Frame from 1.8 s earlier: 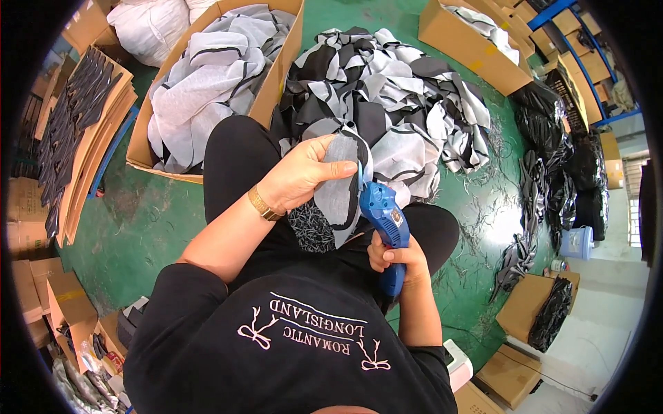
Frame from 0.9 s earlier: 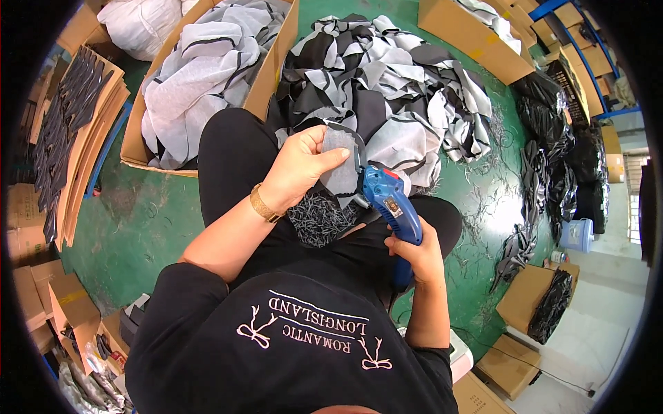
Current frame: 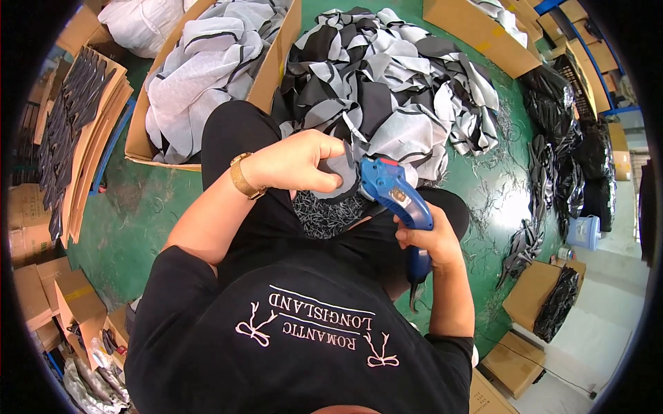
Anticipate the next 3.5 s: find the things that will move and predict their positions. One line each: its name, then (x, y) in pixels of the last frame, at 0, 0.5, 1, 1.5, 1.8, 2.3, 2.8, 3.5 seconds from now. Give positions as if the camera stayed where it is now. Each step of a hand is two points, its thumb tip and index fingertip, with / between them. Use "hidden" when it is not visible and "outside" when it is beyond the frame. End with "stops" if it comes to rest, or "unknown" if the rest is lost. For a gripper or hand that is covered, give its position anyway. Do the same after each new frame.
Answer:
blue electric scissors: (400, 197) (398, 148) (390, 142) (390, 151) (421, 181) (404, 204) (415, 204) (395, 146)
gray fabric piece with black trim: (337, 174) (359, 198) (352, 212) (349, 168) (345, 134) (344, 131) (345, 140) (356, 166)
left hand: (333, 182)/(340, 177) (337, 196)/(366, 189) (358, 159)/(378, 173) (361, 154)/(365, 151) (354, 132)/(356, 122) (360, 139)/(362, 124) (356, 155)/(369, 149) (371, 184)/(383, 159)
right hand: (400, 235)/(398, 216) (386, 185)/(392, 163) (387, 183)/(386, 155) (375, 188)/(390, 165) (406, 214)/(410, 196) (391, 238)/(395, 218) (409, 240)/(412, 221) (380, 183)/(394, 167)

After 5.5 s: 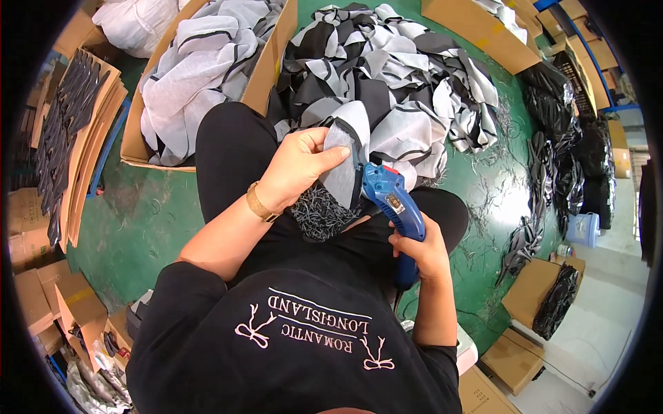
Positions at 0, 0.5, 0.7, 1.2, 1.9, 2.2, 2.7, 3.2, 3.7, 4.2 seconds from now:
blue electric scissors: (398, 206) (401, 206) (401, 207) (401, 180) (457, 155) (457, 161) (450, 153) (440, 155) (399, 148) (420, 188)
gray fabric piece with black trim: (345, 160) (344, 168) (339, 180) (332, 175) hidden hidden hidden hidden hidden hidden
gray fabric piece with black trim: hidden hidden hidden hidden (342, 138) (337, 139) (347, 138) (363, 95) (347, 146) (330, 125)
left hand: (346, 151)/(348, 149) (343, 163)/(345, 159) (339, 171)/(344, 168) (325, 174)/(337, 164) (330, 108)/(330, 106) (329, 135)/(324, 129) (354, 124)/(345, 119) (363, 90)/(368, 87) (371, 149)/(377, 141) (350, 136)/(354, 132)
right hand: (392, 241)/(393, 223) (398, 241)/(398, 222) (400, 245)/(396, 225) (403, 220)/(391, 204) (450, 177)/(441, 164) (453, 185)/(441, 172) (444, 178)/(433, 165) (430, 177)/(426, 167) (386, 184)/(394, 167) (406, 223)/(411, 203)

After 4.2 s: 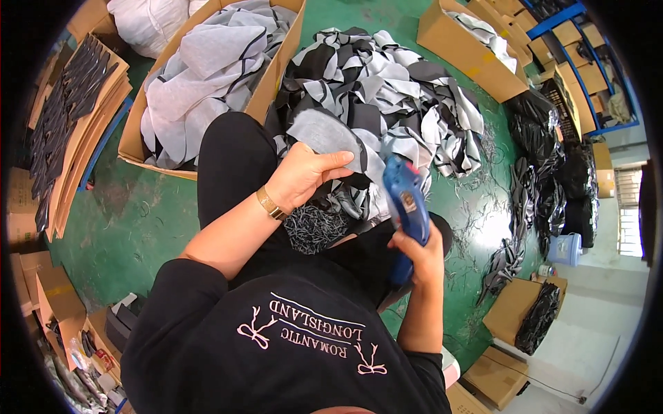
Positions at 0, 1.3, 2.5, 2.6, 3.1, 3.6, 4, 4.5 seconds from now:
blue electric scissors: (408, 205) (401, 204) (384, 217) (385, 218) (385, 211) (399, 214) (394, 218) (395, 221)
gray fabric piece with black trim: (331, 143) (345, 166) (331, 175) (332, 178) (348, 171) (345, 170) (350, 173) (342, 181)
left hand: (349, 155)/(351, 151) (347, 188)/(352, 171) (349, 147)/(361, 132) (351, 151)/(363, 136) (359, 169)/(368, 143) (351, 153)/(354, 140) (356, 164)/(357, 148) (342, 183)/(347, 172)
right hand: (394, 236)/(399, 219) (392, 239)/(391, 221) (382, 252)/(377, 240) (381, 252)/(377, 240) (384, 242)/(377, 238) (389, 245)/(391, 230) (385, 251)/(389, 233) (393, 255)/(393, 233)

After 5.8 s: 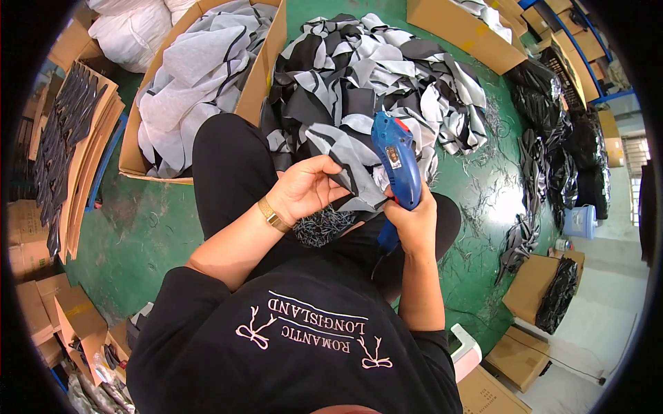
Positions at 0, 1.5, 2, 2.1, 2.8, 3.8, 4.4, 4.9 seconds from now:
blue electric scissors: (399, 166) (392, 206) (402, 206) (403, 206) (387, 159) (400, 215) (390, 226) (396, 199)
gray fabric piece with black trim: (350, 168) (328, 145) (336, 154) (336, 156) (345, 171) (335, 144) (346, 164) (344, 156)
left hand: (335, 168)/(349, 162) (345, 151)/(347, 138) (340, 169)/(347, 155) (340, 173)/(348, 158) (348, 157)/(354, 151) (339, 154)/(348, 142) (347, 166)/(360, 148) (350, 174)/(358, 162)
right hand: (389, 202)/(393, 186) (384, 240)/(385, 223) (399, 242)/(397, 224) (399, 242)/(398, 224) (376, 195)/(385, 179) (400, 250)/(392, 235) (392, 261)/(381, 246) (396, 236)/(387, 224)

